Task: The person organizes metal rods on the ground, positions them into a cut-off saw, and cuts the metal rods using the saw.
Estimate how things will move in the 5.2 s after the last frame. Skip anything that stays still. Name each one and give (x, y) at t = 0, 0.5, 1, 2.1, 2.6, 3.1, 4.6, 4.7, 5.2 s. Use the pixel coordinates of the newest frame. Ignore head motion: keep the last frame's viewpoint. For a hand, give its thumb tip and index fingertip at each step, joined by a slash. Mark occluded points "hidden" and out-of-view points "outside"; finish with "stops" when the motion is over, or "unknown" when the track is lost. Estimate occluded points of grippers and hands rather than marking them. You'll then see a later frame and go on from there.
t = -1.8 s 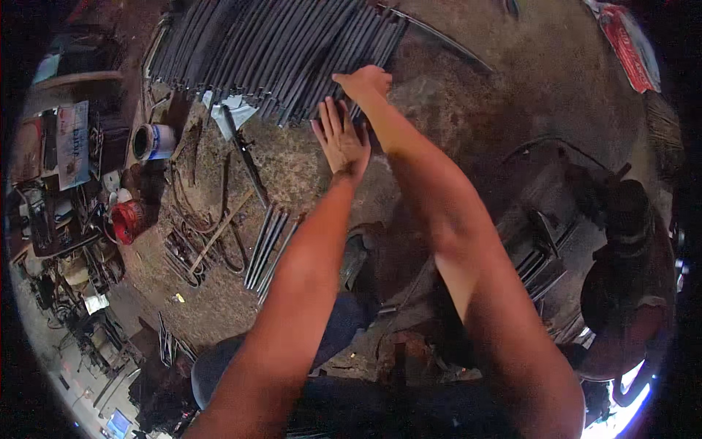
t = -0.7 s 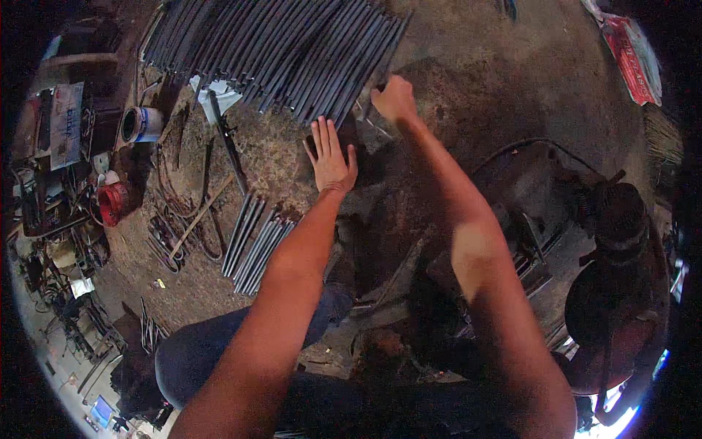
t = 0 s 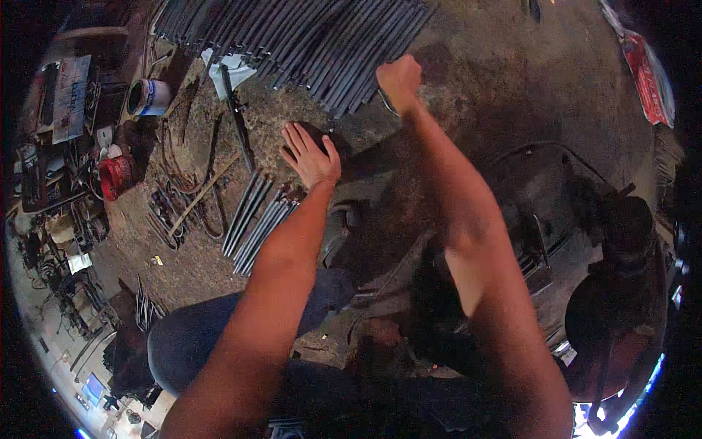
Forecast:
right hand: (388, 66)/(397, 67) (362, 42)/(408, 37) (358, 39)/(410, 22) (269, 22)/(258, 1) (281, 34)/(274, 13) (327, 52)/(323, 31) (422, 54)/(473, 74) (402, 47)/(460, 59) (410, 65)/(470, 70)

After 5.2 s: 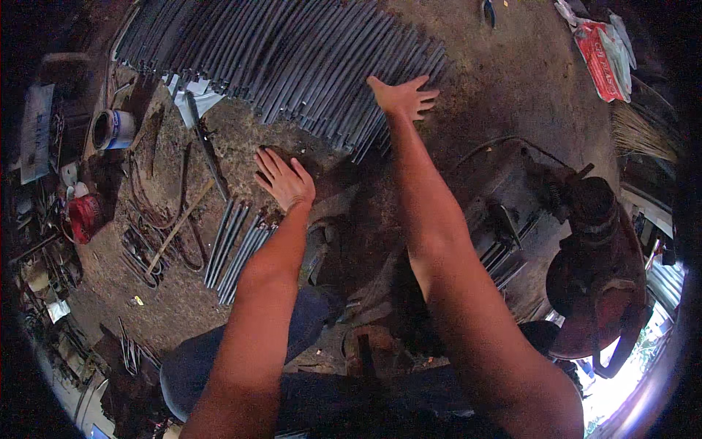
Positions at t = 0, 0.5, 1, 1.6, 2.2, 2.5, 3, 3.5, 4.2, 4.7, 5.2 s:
bundle of metal rods: (404, 104) (404, 104) (394, 104) (398, 102) (390, 105) (383, 105) (382, 102) (387, 106) (467, 237) hidden outside
right hand: (373, 81)/(431, 80) (373, 74)/(431, 81) (372, 73)/(427, 83) (377, 74)/(404, 84) (370, 72)/(402, 78) (366, 70)/(409, 77) (369, 72)/(391, 79) (377, 82)/(396, 86) (444, 196)/(437, 197) unknown

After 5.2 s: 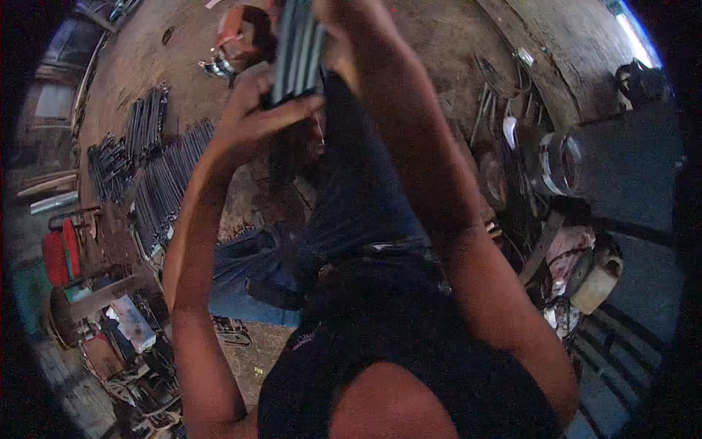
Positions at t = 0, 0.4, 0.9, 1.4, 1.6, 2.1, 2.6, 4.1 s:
bundle of metal rods: (298, 38) (447, 65) (397, 114) (389, 110) (389, 112) (386, 110) (387, 108) (380, 111)
left hand: (311, 105)/(311, 91) (375, 8)/(374, 13) (161, 122)/(178, 128) (162, 157)/(171, 162) (168, 154)/(176, 160) (150, 184)/(159, 185) (148, 176)/(156, 181) (148, 172)/(154, 175)
right hand: outside (482, 28)/outside (389, 104)/(397, 105) (383, 112)/(394, 106) (380, 138)/(394, 128) (370, 134)/(376, 123) (377, 130)/(382, 122) (394, 136)/(399, 123)

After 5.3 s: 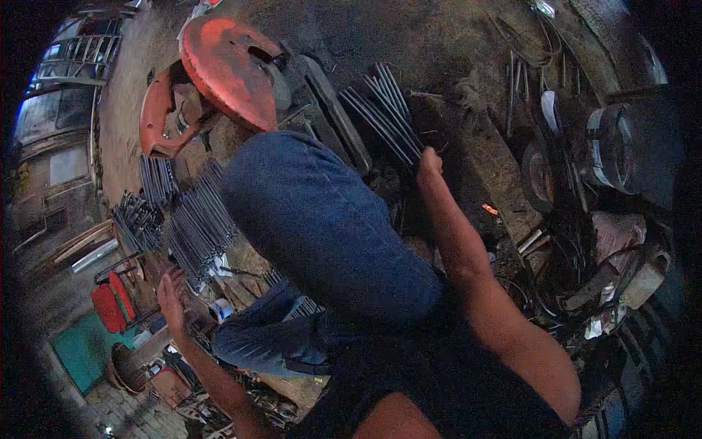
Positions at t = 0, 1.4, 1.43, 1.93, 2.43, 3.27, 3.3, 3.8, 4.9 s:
bundle of metal rods: (395, 115) (333, 181) (333, 181) (333, 181) (369, 105) (378, 113) stops
left hand: (164, 275)/(171, 269) (131, 265)/(135, 245) (133, 264)/(136, 243) (245, 210)/(244, 185) (332, 167)/(325, 159) (348, 159)/(342, 157) (349, 160)/(342, 157) (355, 162)/(347, 157) (356, 156)/(352, 153)
right hand: (428, 149)/(432, 160) (568, 42)/(543, 33) (578, 27)/(551, 19) outside (388, 127)/(398, 111) (385, 154)/(385, 133) (385, 154)/(385, 133) (380, 156)/(379, 136) (388, 136)/(391, 121)

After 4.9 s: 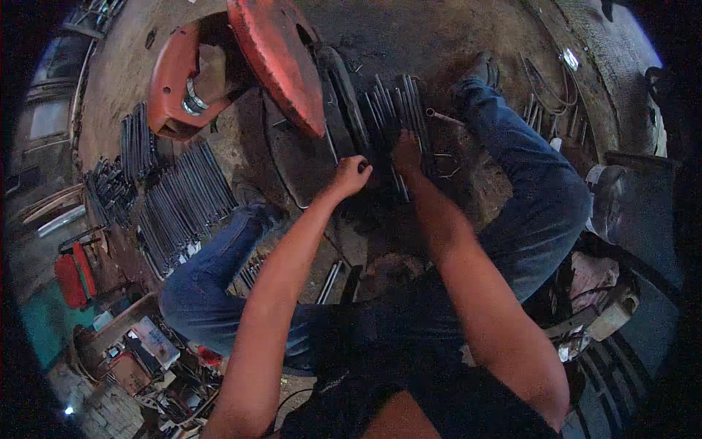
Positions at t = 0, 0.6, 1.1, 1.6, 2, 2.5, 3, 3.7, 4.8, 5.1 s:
right hand: (397, 149)/(402, 135) (412, 144)/(427, 131) (408, 146)/(421, 129) (390, 171)/(398, 154) (409, 162)/(421, 162) (403, 173)/(406, 176) (400, 163)/(403, 166) (414, 165)/(418, 168) (380, 156)/(395, 146) (373, 165)/(390, 150)

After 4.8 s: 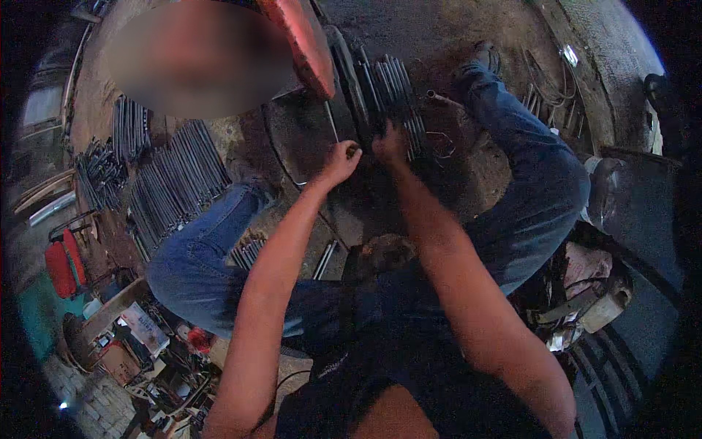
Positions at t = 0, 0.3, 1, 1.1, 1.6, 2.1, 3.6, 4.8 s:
small bunch of metal rods: hidden hidden hidden hidden hidden hidden (59, 191) (411, 108)
left hand: (360, 151)/(355, 144) (360, 151)/(354, 144) (358, 147)/(352, 140) (348, 141)/(342, 138) (231, 153)/(220, 149) (226, 176)/(220, 177) (70, 190)/(93, 178) (320, 131)/(321, 134)
right hand: (379, 134)/(394, 126) (371, 144)/(389, 130) (373, 138)/(391, 129) (378, 131)/(392, 124) (285, 142)/(287, 136) (282, 168)/(285, 157) (25, 178)/(57, 80) (405, 104)/(410, 104)

